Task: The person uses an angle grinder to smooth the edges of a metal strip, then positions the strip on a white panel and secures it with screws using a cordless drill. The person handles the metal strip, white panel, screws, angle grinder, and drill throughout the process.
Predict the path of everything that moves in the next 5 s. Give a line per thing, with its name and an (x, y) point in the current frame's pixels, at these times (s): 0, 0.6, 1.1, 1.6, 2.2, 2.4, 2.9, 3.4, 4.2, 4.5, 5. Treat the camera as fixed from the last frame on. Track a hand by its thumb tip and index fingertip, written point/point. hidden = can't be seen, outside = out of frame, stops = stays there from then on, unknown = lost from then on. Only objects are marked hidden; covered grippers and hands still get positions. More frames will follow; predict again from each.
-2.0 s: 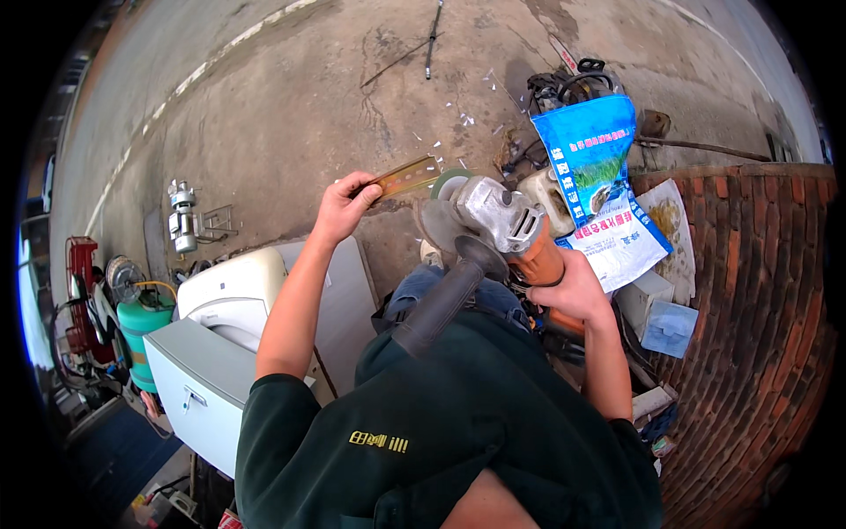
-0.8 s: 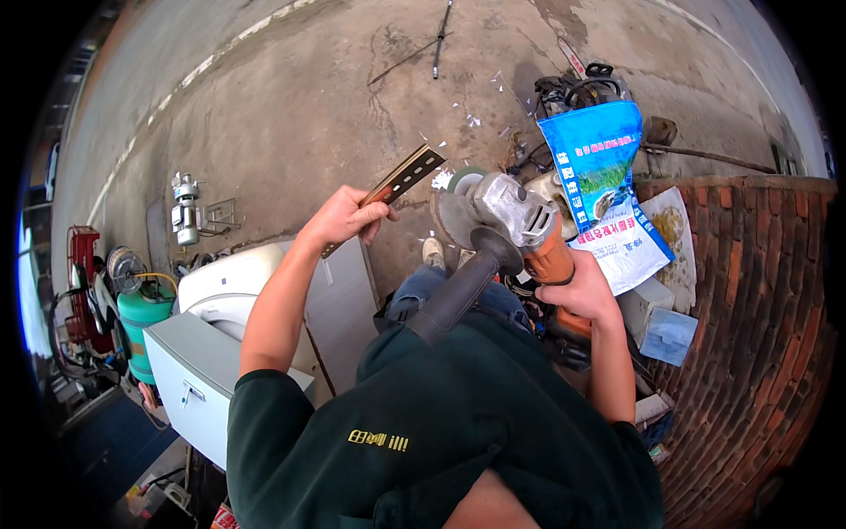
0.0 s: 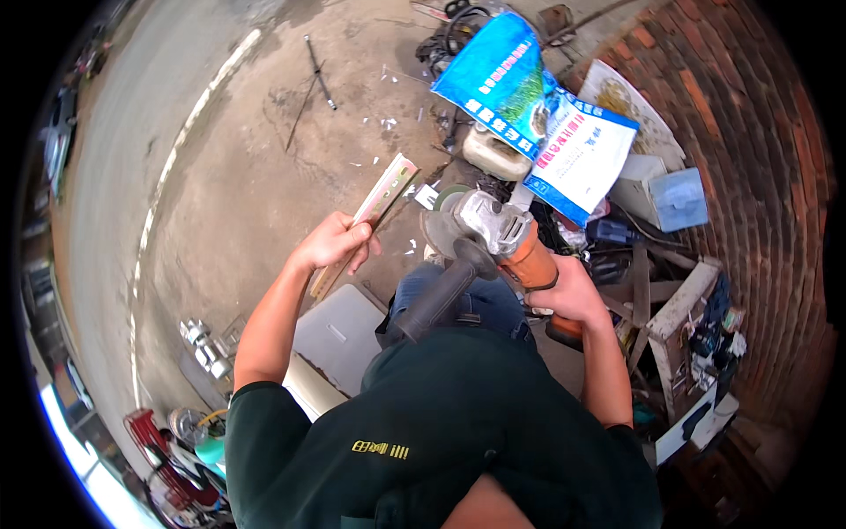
orange angle grinder: (509, 241) (700, 483) (647, 515) (616, 508) (630, 505) (626, 486) (625, 444) (615, 445) stops
slotted metal strip: (366, 220) (552, 264) (678, 364) (687, 382) (684, 342) (689, 321) hidden hidden (699, 386) stops
left hand: (369, 221)/(371, 246) (559, 253)/(529, 263) (684, 368)/(671, 366) (695, 389)/(694, 388) (687, 350)/(697, 334) (694, 331)/(695, 312) (676, 416)/(676, 413) (613, 466)/(609, 464) (673, 403)/(681, 390) (670, 399)/(679, 384) (675, 404)/(674, 392)
right hand: (531, 299)/(528, 270) (574, 417)/(583, 406) (556, 471)/(556, 470) (554, 480)/(554, 480) (583, 481)/(581, 481) (583, 461)/(582, 460) (591, 423)/(590, 424) (585, 424)/(585, 426) (653, 461)/(653, 458) (676, 439)/(682, 437) (679, 420)/(693, 411)

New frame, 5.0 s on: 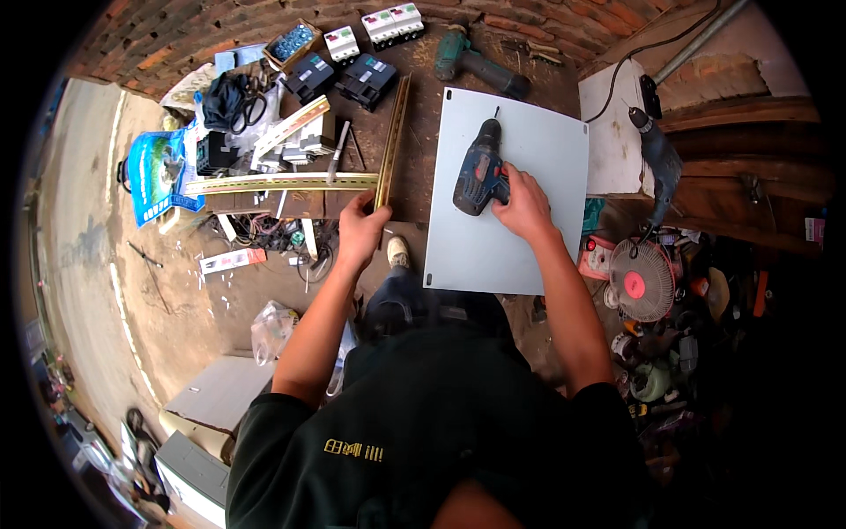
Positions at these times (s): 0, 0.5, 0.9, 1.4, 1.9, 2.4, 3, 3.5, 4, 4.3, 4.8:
slotted metal strip: (393, 143) (521, 209) (526, 217) (510, 219) stops
dark blue cordless drill with red trigger: (482, 175) (635, 305) (617, 318) (617, 274) (604, 254) (603, 254) (603, 256) (602, 256) (618, 265) (632, 293) (616, 313)
left hand: (386, 208)/(378, 194) (450, 230)/(470, 201) (454, 226)/(480, 201) (433, 227)/(437, 195) (432, 224)/(434, 198) (429, 223)/(432, 198) (431, 224)/(433, 198) (432, 223)/(434, 198) (436, 228)/(436, 193) (391, 203)/(382, 185) (286, 58)/(285, 58)
right hand: (498, 202)/(507, 164) (598, 316)/(607, 305) (585, 328)/(590, 319) (600, 287)/(599, 264) (586, 261)/(590, 241) (583, 262)/(587, 242) (581, 263)/(587, 244) (583, 262)/(586, 242) (598, 276)/(603, 253) (604, 309)/(613, 279) (586, 335)/(593, 303)

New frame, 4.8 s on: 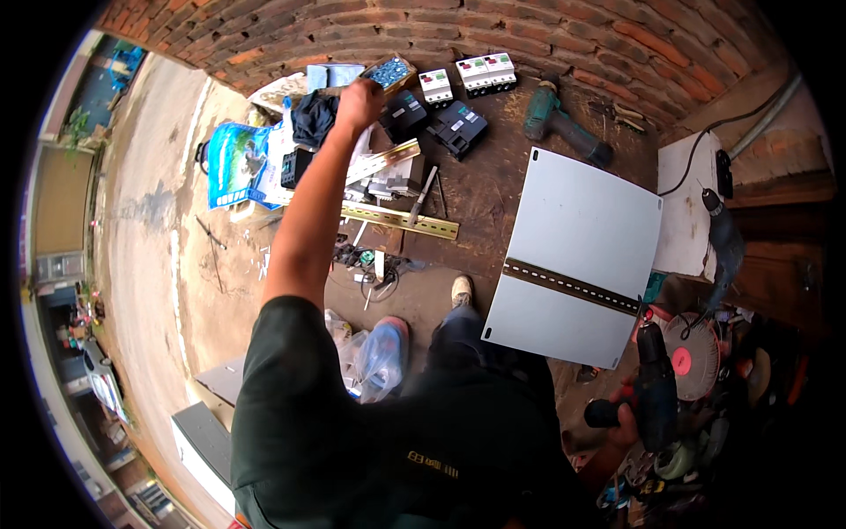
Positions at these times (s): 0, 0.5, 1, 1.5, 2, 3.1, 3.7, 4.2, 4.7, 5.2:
dark blue cordless drill with red trigger: (652, 397) (612, 447) (618, 439) (629, 424) (642, 410) (632, 395) (614, 408) (585, 409) (568, 396) (581, 342)
handful of small bluish screws: hidden hidden (375, 75) (529, 211) (556, 241) stops
small bluish screw: hidden hidden hidden hidden hidden (539, 236) (541, 302) (550, 309) (540, 301) (537, 283)
left hand: (380, 90)/(379, 88) (395, 80)/(390, 65) (383, 77)/(380, 72) (531, 218)/(533, 211) (541, 245)/(551, 230) (537, 242)/(535, 233) (541, 296)/(542, 301) (545, 298)/(550, 307) (534, 291)/(540, 300) (531, 283)/(544, 285)
right hand: (620, 411)/(634, 381) (580, 449)/(600, 432) (583, 439)/(598, 424) (597, 428)/(621, 401) (615, 420)/(624, 395) (604, 414)/(612, 390) (585, 423)/(590, 411) (557, 418)/(578, 409) (557, 400)/(571, 394) (562, 365)/(581, 345)

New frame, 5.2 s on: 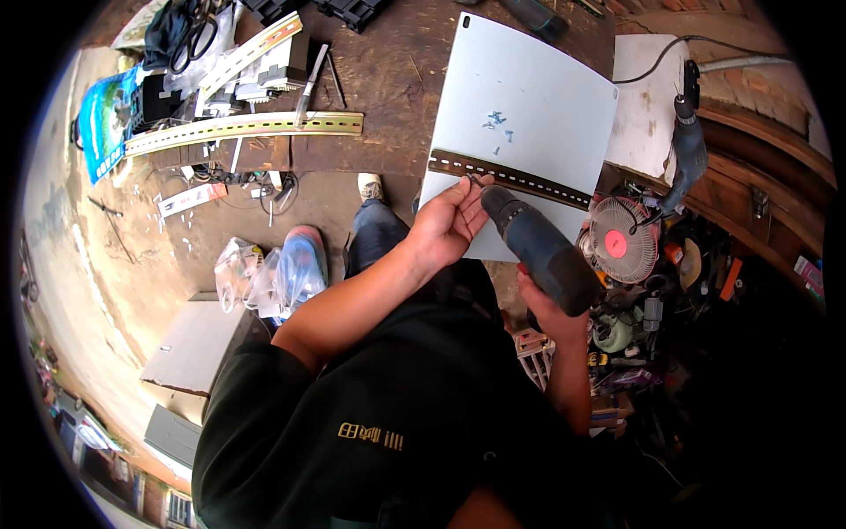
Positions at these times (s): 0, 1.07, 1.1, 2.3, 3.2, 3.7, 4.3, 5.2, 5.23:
dark blue cordless drill with red trigger: (539, 251) (542, 211) (543, 210) (528, 216) (525, 212) (521, 207) (512, 235) (648, 249) (648, 251)
white panel: (521, 143) (521, 143) (521, 143) (513, 156) (516, 153) (514, 152) (514, 154) (512, 165) (512, 165)
small bluish screw: (472, 177) (472, 172) (468, 171) (457, 192) (458, 192) (457, 192) (452, 190) (444, 188) (444, 188)
left hand: (465, 178)/(480, 178) (462, 181)/(471, 178) (462, 183)/(472, 181) (451, 236)/(450, 241) (452, 236)/(451, 240) (450, 235)/(451, 241) (443, 233)/(445, 233) (426, 206)/(416, 200) (445, 200)/(435, 194)
right hand: (520, 279)/(539, 255) (528, 238)/(529, 213) (528, 237)/(529, 212) (533, 246)/(543, 219) (535, 240)/(539, 205) (532, 237)/(535, 203) (546, 239)/(535, 217) (638, 263)/(635, 238) (638, 266)/(635, 240)

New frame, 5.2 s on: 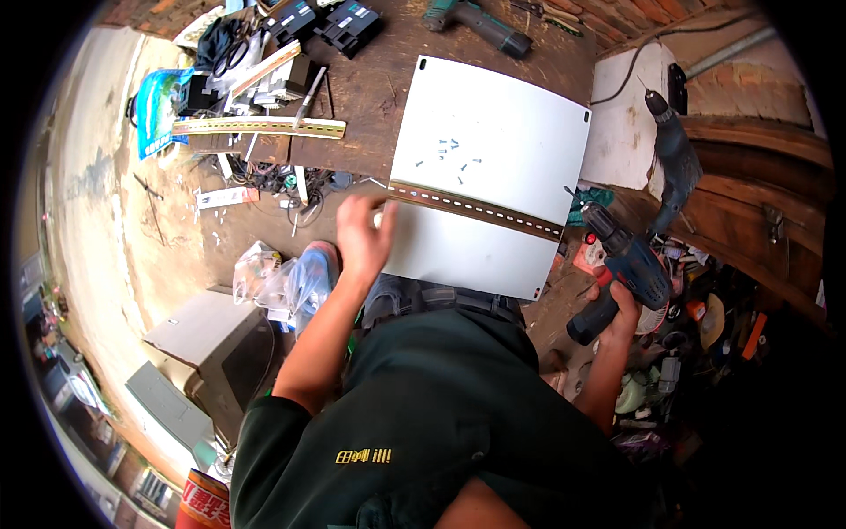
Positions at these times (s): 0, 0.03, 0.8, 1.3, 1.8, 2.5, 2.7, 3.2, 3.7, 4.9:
dark blue cordless drill with red trigger: (631, 268) (631, 271) (606, 320) (585, 316) (579, 316) (578, 299) (579, 297) (583, 290) (598, 250) (598, 249)
small bluish screw: (461, 180) (461, 180) (497, 222) (515, 234) (529, 238) (536, 233) (537, 232) (535, 230) (543, 225) (544, 227)
left hand: (394, 207)/(385, 201) (411, 202)/(403, 197) (492, 212)/(496, 211) (506, 229)/(509, 222) (523, 235)/(527, 238) (533, 239)/(538, 240) (533, 238)/(538, 243) (528, 236)/(532, 243) (462, 236)/(459, 243) (455, 228)/(445, 195)
right hand: (617, 282)/(618, 258) (617, 286)/(618, 261) (588, 340)/(585, 308) (563, 332)/(568, 304) (553, 331)/(563, 312) (556, 310)/(563, 298) (557, 309)/(563, 297) (561, 303)/(567, 288) (586, 272)/(587, 258) (589, 272)/(590, 252)

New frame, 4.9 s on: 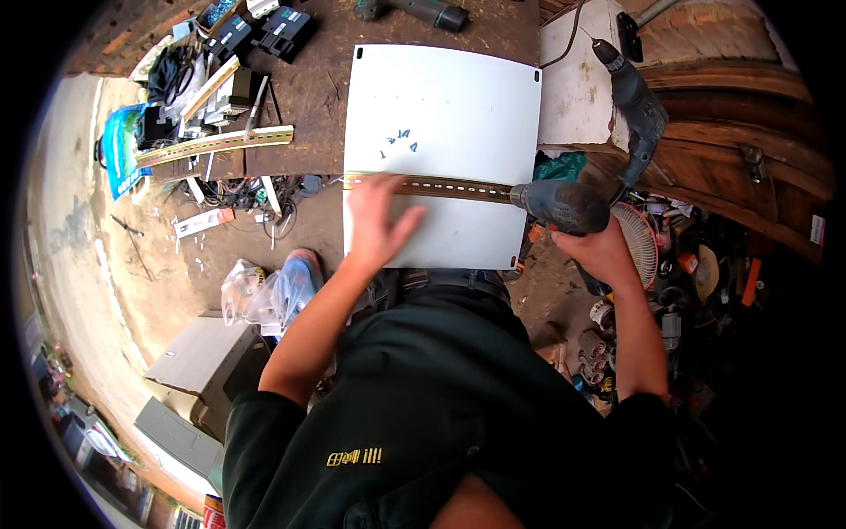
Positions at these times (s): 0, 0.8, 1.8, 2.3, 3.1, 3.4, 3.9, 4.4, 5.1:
dark blue cordless drill with red trigger: (566, 209) (559, 211) (557, 216) (553, 218) (555, 208) (548, 213) (634, 231) (579, 274) (574, 278)
left hand: (416, 211)/(400, 180) (370, 227)/(376, 230) (370, 227)/(377, 232) (371, 229)/(378, 234) (369, 227)/(375, 230) (370, 227)/(375, 229) (359, 222)/(367, 224) (344, 207)/(351, 212) (351, 179)/(338, 167)
right hand: (560, 234)/(559, 213) (555, 236)/(553, 215) (552, 240)/(562, 218) (549, 241)/(559, 215) (552, 233)/(559, 210) (558, 232)/(559, 201) (621, 253)/(626, 219) (575, 292)/(567, 274) (568, 303)/(560, 280)

